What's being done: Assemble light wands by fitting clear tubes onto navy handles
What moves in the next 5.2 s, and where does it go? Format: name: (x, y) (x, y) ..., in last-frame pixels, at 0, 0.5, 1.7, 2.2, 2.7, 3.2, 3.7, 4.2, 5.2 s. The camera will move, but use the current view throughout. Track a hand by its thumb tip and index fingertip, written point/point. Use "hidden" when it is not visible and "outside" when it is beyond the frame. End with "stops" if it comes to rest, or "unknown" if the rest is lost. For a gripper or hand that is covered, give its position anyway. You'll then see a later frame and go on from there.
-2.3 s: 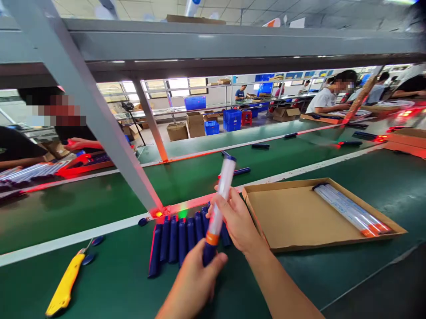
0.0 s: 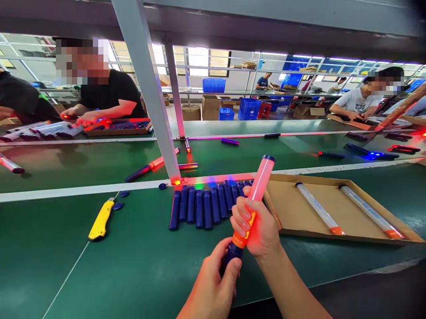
clear tube with orange collar: (254, 200) (247, 201) (259, 191) (320, 158) (338, 147) (335, 150) (226, 137) (147, 157) (147, 157)
navy handle: (230, 261) (230, 256) (229, 238) (256, 215) (277, 195) (272, 193) (199, 147) (2, 166) (2, 166)
clear tube with orange collar: (318, 208) (318, 208) (318, 208) (318, 208) (318, 208) (318, 208) (320, 200) (327, 181) (258, 202)
navy handle: (331, 155) (331, 155) (331, 155) (331, 155) (331, 155) (331, 155) (331, 155) (315, 118) (229, 254)
left hand: (239, 254)/(238, 244) (247, 259)/(246, 257) (241, 234)/(236, 205) (259, 224)/(252, 219) (309, 197)/(285, 207) (279, 198)/(276, 199) (207, 150)/(203, 147) (226, 153)/(220, 150) (238, 258)/(239, 253)
right hand: (246, 199)/(247, 195) (248, 194)/(250, 197) (234, 201)/(241, 204) (272, 166)/(274, 179) (303, 155)/(300, 164) (294, 158)/(294, 169) (330, 202)/(333, 204) (330, 182)/(320, 180) (247, 194)/(252, 200)

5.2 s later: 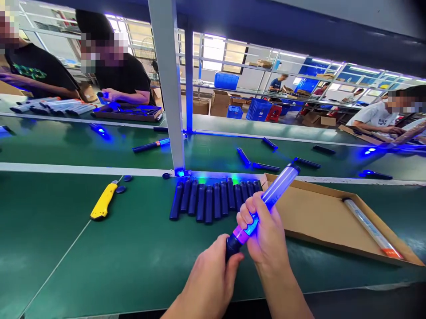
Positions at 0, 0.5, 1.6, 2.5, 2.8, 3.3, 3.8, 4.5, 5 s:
clear tube with orange collar: (266, 203) (267, 205) (265, 193) (254, 204) (256, 198) (255, 199) (225, 156) (201, 146) (201, 146)
navy handle: (228, 250) (231, 246) (231, 242) (224, 247) (222, 249) (228, 256) (197, 155) (178, 145) (178, 145)
clear tube with orange collar: (371, 228) (371, 228) (371, 228) (371, 228) (371, 228) (371, 228) (371, 228) (348, 196) (284, 180)
navy handle: (376, 175) (376, 175) (376, 175) (376, 175) (376, 175) (376, 175) (376, 175) (344, 122) (255, 226)
left hand: (237, 255)/(238, 251) (239, 248)/(240, 250) (240, 243)/(238, 247) (267, 212)/(269, 184) (249, 260)/(238, 237) (270, 255)/(251, 258) (226, 154)/(223, 151) (260, 154)/(256, 152) (252, 222)/(247, 220)
right hand: (255, 193)/(259, 200) (261, 191)/(260, 203) (258, 180)/(261, 193) unknown

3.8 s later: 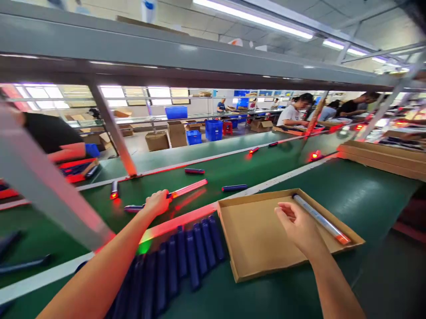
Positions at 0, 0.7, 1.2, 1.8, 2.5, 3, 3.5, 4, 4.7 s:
clear tube with orange collar: (188, 189) (158, 187) stops
navy handle: (153, 202) (126, 198) stops
clear tube with orange collar: (321, 219) (288, 205) (195, 253) (179, 291) (166, 281) (150, 316) outside (169, 308) (187, 290)
navy handle: (234, 188) (199, 187) outside outside outside outside outside outside outside
left hand: (171, 199)/(168, 196) (203, 190)/(199, 187) outside outside outside outside unknown
right hand: (275, 207)/(276, 205) (280, 207)/(280, 202) (183, 242)/(194, 231) (149, 289)/(173, 273) (160, 261)/(165, 252) (139, 313)/(142, 300) outside (152, 296)/(167, 292) (170, 277)/(180, 282)

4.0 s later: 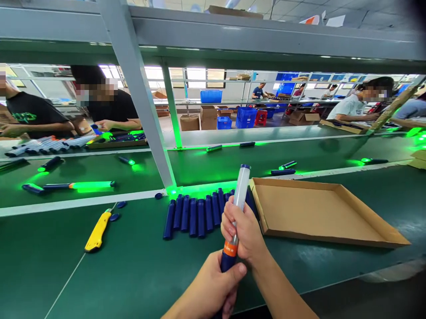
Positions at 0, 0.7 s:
navy handle: (225, 270) (226, 261)
left hand: (249, 264)/(242, 274) (238, 252)/(238, 256)

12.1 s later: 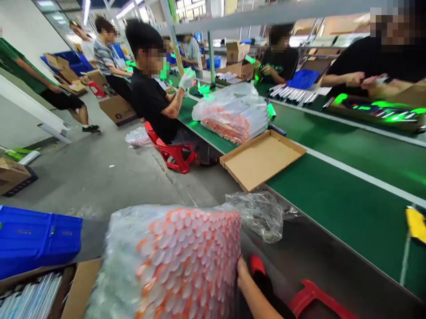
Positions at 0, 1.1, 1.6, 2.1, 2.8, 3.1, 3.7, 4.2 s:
plastic bag of clear tubes: hidden (217, 245) (215, 243) (219, 247) (213, 251) stops

